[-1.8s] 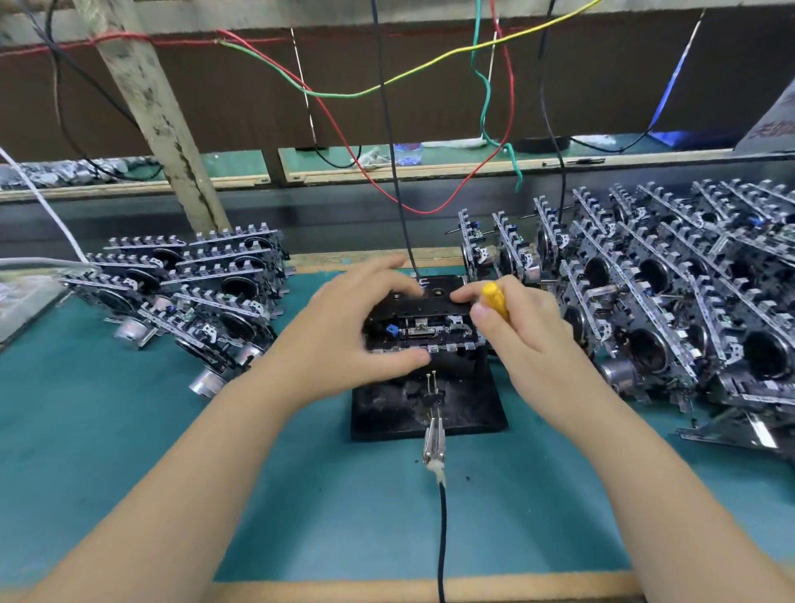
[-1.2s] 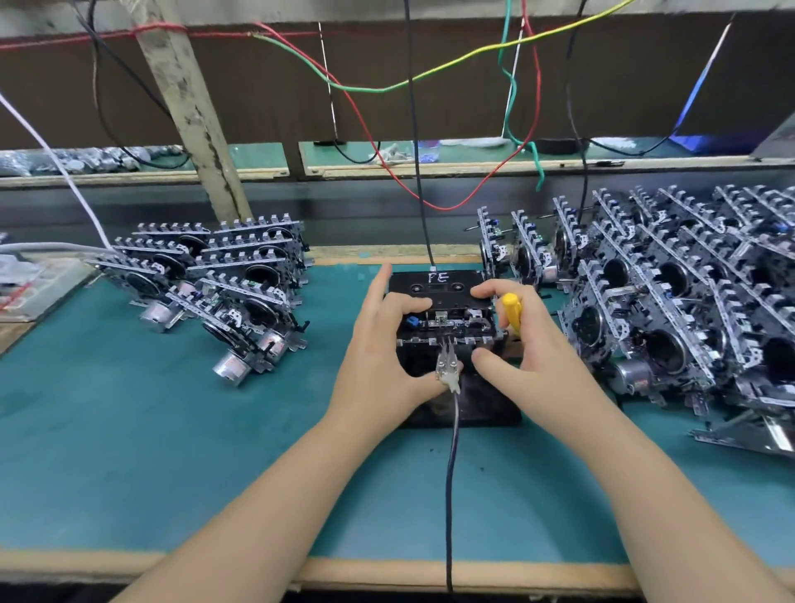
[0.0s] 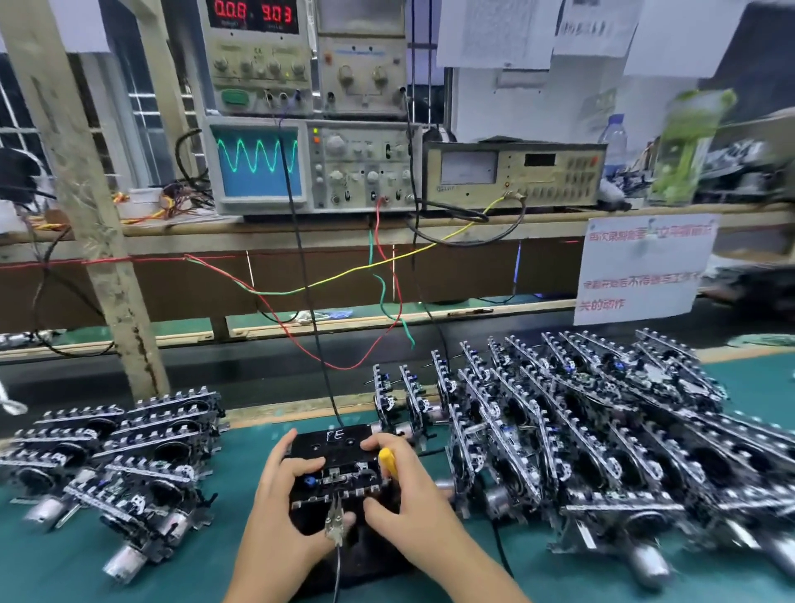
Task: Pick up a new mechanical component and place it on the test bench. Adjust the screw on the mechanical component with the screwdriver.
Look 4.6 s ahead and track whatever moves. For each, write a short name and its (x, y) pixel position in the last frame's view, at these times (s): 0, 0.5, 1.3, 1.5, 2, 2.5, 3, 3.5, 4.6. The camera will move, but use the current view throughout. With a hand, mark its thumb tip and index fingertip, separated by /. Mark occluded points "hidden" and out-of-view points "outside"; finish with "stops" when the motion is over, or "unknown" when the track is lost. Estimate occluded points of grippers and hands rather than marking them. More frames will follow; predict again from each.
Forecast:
cassette mechanism with black test tape: (334, 470) (336, 469) (335, 469) (335, 470) (334, 468) (347, 465) (343, 408) (285, 447) (281, 459)
yellow-handled screwdriver: (388, 464) (386, 462) (387, 463) (387, 463) (388, 465) (444, 439) (453, 424) (399, 432) (397, 434)
metal test clip with black cable: (335, 522) (334, 519) (334, 518) (334, 519) (333, 520) (343, 585) stops
left hand: (357, 531)/(332, 464) (354, 525)/(333, 465) (356, 526)/(332, 461) (355, 526)/(334, 464) (359, 530)/(335, 468) (331, 466)/(333, 455) (371, 436)/(357, 373) (266, 405)/(317, 414) (285, 444)/(290, 408)
right hand: (369, 503)/(363, 443) (364, 498)/(362, 446) (365, 495)/(362, 449) (363, 495)/(361, 447) (363, 494)/(362, 445) (418, 449)/(435, 464) (461, 422)/(454, 425) (409, 425)/(401, 437) (404, 426)/(404, 435)

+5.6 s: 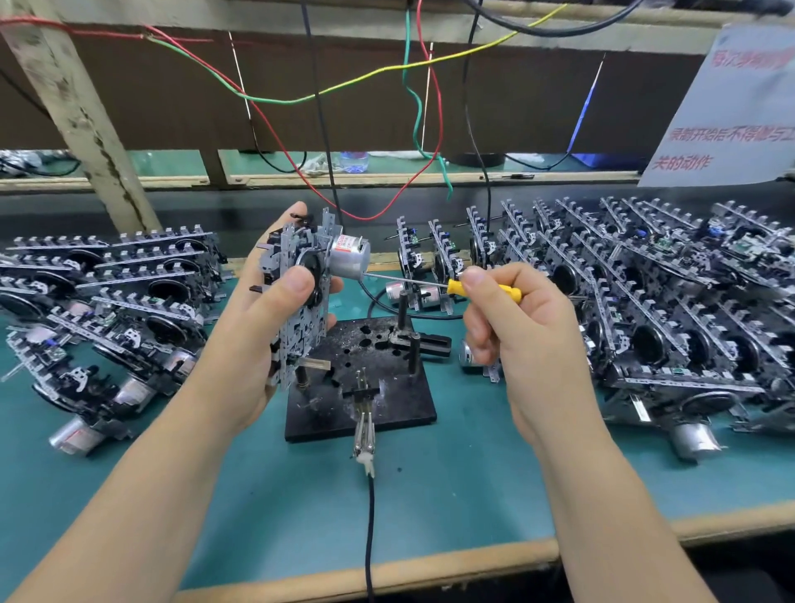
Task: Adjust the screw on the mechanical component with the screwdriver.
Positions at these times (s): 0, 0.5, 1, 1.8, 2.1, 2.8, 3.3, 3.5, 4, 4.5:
cassette mechanism with black test tape: (304, 296) (319, 241) (372, 323) (357, 319) (355, 327) (357, 321) stops
yellow-handled screwdriver: (455, 287) (510, 282) (483, 307) (427, 321) (423, 330) (419, 320) stops
metal test clip with black cable: (364, 435) (364, 435) (364, 435) (361, 370) (359, 382) (359, 372) stops
left hand: (320, 278)/(308, 231) (355, 274)/(322, 177) (403, 366)/(398, 266) (372, 382)/(352, 310) (374, 389)/(355, 328) (376, 379)/(352, 311) (376, 379)/(356, 314) stops
right hand: (469, 269)/(479, 296) (520, 268)/(532, 278) (483, 283)/(482, 307) (394, 358)/(392, 302) (390, 367)/(395, 304) (381, 359)/(390, 296) (381, 354)/(391, 301) stops

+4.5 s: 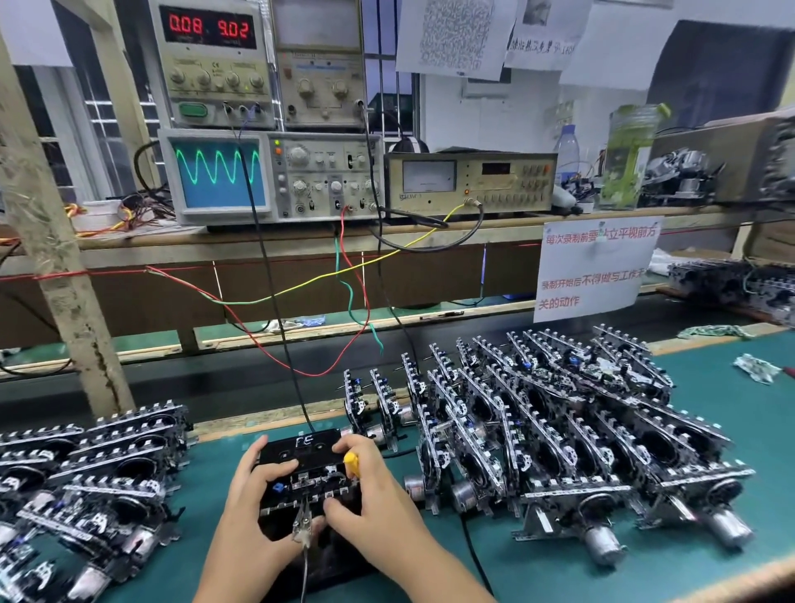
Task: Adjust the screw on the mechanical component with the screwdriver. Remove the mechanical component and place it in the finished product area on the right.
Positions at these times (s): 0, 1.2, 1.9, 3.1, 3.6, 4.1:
cassette mechanism with black test tape: (304, 474) (306, 474) (307, 474) (317, 457) (253, 460) (254, 472)
yellow-handled screwdriver: (352, 465) (353, 466) (354, 466) (406, 433) (363, 437) (367, 434)
metal test clip with black cable: (302, 525) (302, 524) (301, 525) (313, 589) stops
left hand: (328, 529)/(307, 470) (329, 529)/(301, 461) (325, 534)/(303, 466) (343, 482)/(337, 402) (234, 418)/(287, 426) (246, 453)/(278, 438)
right hand: (325, 498)/(332, 451) (328, 496)/(333, 451) (330, 493)/(337, 449) (410, 434)/(408, 433) (370, 434)/(368, 433) (375, 424)/(372, 426)

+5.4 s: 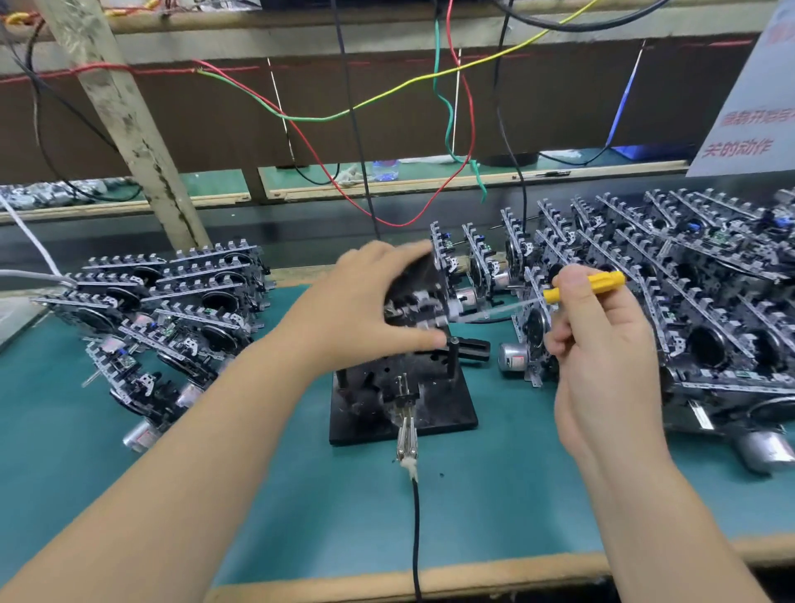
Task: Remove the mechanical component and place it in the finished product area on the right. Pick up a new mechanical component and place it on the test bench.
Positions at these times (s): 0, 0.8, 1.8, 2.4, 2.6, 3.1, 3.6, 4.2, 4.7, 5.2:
cassette mechanism with black test tape: (410, 301) (391, 325) (392, 325) (394, 330) (393, 329) (395, 330) (396, 329) (394, 328) (397, 328) (404, 323)
yellow-handled screwdriver: (550, 296) (452, 336) (446, 328) (445, 332) (443, 331) (447, 330) (447, 331) (446, 331) (449, 329) (554, 314)
metal test clip with black cable: (407, 440) (407, 440) (399, 378) (394, 379) (392, 379) (393, 378) (394, 378) (392, 377) (392, 379) (407, 440)
left hand: (446, 339)/(431, 240) (392, 397)/(384, 318) (419, 378)/(387, 315) (419, 386)/(392, 326) (420, 387)/(394, 325) (416, 383)/(394, 327) (421, 381)/(398, 323) (417, 383)/(396, 326) (419, 387)/(395, 323) (421, 329)/(420, 296)
right hand: (569, 267)/(568, 282) (431, 344)/(430, 314) (412, 356)/(425, 312) (418, 358)/(424, 308) (424, 356)/(425, 309) (419, 359)/(428, 310) (419, 356)/(429, 316) (421, 354)/(431, 317) (421, 349)/(438, 332) (526, 316)/(531, 322)

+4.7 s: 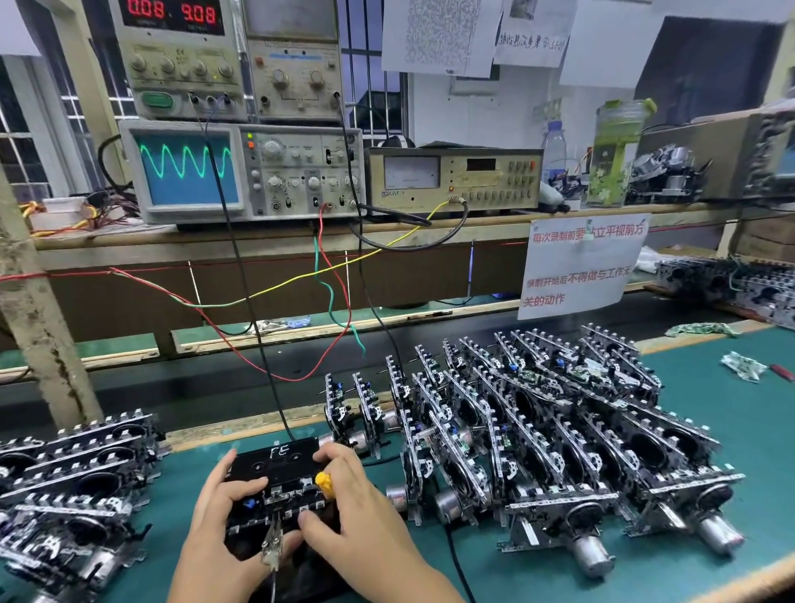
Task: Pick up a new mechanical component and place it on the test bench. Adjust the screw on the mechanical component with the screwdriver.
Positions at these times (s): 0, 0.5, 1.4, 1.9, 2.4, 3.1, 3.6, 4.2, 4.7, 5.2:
cassette mechanism with black test tape: (278, 489) (286, 483) (212, 484) (208, 495) (201, 497) (200, 503) (275, 456) (287, 485) (280, 486) (277, 489)
yellow-handled screwdriver: (324, 484) (394, 462) (340, 449) (337, 455) (330, 453) (332, 454) (385, 440) (347, 452) (340, 483) (337, 486)
metal test clip with black cable: (272, 545) outside outside outside outside outside outside outside (280, 540) (276, 543)
left hand: (305, 547)/(279, 484) (298, 488)/(304, 452) (178, 438)/(253, 435) (211, 478)/(219, 420) (215, 484)/(212, 424) (201, 478)/(212, 433) (305, 492)/(289, 397) (320, 521)/(317, 420) (303, 555)/(280, 488) (299, 551)/(274, 482)
right hand: (298, 509)/(314, 488) (375, 466)/(378, 472) (347, 442)/(342, 450) (342, 425)/(346, 462) (332, 425)/(336, 454) (347, 435)/(343, 453) (385, 423)/(388, 433) (328, 457)/(307, 453) (313, 523)/(303, 467) (309, 517)/(301, 460)

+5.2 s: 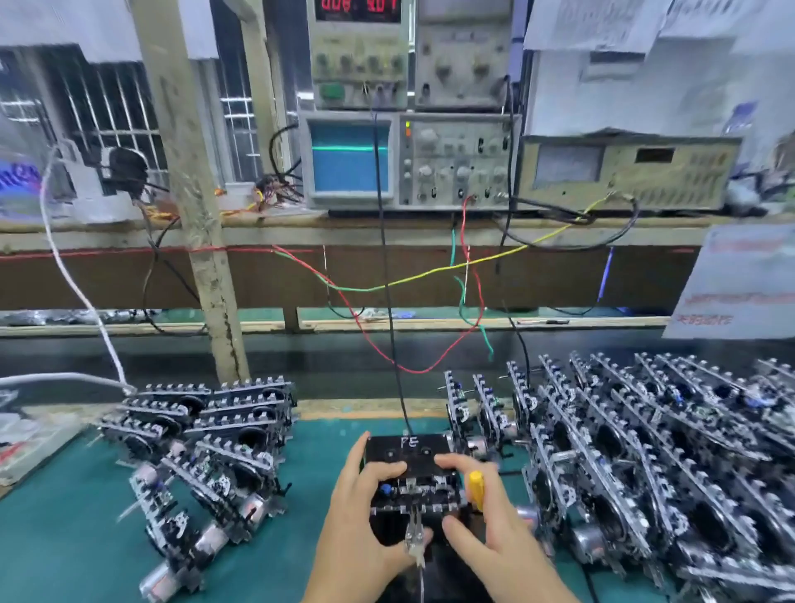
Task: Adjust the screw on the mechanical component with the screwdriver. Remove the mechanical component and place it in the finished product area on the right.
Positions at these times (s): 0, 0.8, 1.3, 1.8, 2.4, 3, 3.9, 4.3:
cassette mechanism with black test tape: (414, 479) (413, 479) (414, 478) (413, 479) (415, 480) (415, 480) (423, 476) (428, 457)
yellow-handled screwdriver: (476, 491) (477, 487) (478, 487) (477, 485) (477, 485) (479, 484) (554, 477) (552, 471)
metal test clip with black cable: (415, 533) (415, 536) (413, 533) (413, 532) (412, 533) (408, 534) outside outside
left hand: (432, 546)/(411, 470) (432, 542)/(413, 470) (430, 543)/(411, 469) (430, 541)/(410, 469) (427, 543)/(413, 471) (431, 548)/(412, 466) (422, 479)/(414, 463) (459, 493)/(451, 394)
right hand: (442, 514)/(441, 456) (441, 507)/(442, 459) (446, 508)/(447, 460) (446, 512)/(445, 461) (445, 510)/(446, 462) (443, 507)/(445, 458) (524, 477)/(533, 490) (543, 469)/(546, 472)

